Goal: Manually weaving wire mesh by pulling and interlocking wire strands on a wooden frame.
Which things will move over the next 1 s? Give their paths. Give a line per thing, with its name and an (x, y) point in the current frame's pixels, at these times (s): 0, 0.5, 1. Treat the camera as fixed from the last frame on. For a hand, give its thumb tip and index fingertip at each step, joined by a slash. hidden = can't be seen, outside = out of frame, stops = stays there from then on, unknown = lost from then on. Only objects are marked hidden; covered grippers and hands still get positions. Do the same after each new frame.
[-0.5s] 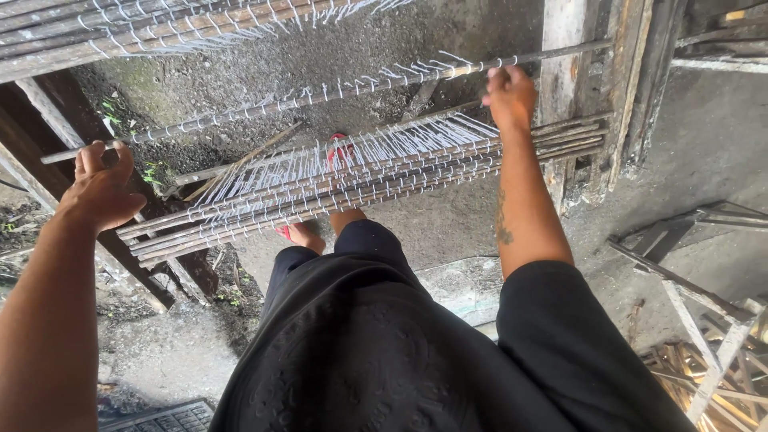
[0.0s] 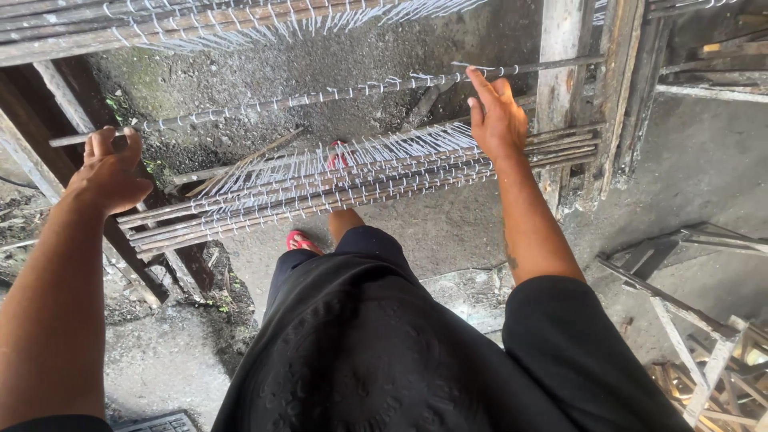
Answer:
wooden rod with white wire strands: (326, 96) (315, 103) (335, 174)
left hand: (137, 191)/(138, 132) (139, 194)/(137, 133) (173, 248)/(173, 201)
right hand: (474, 98)/(472, 68) (526, 92)/(534, 59) (526, 167)/(524, 131)

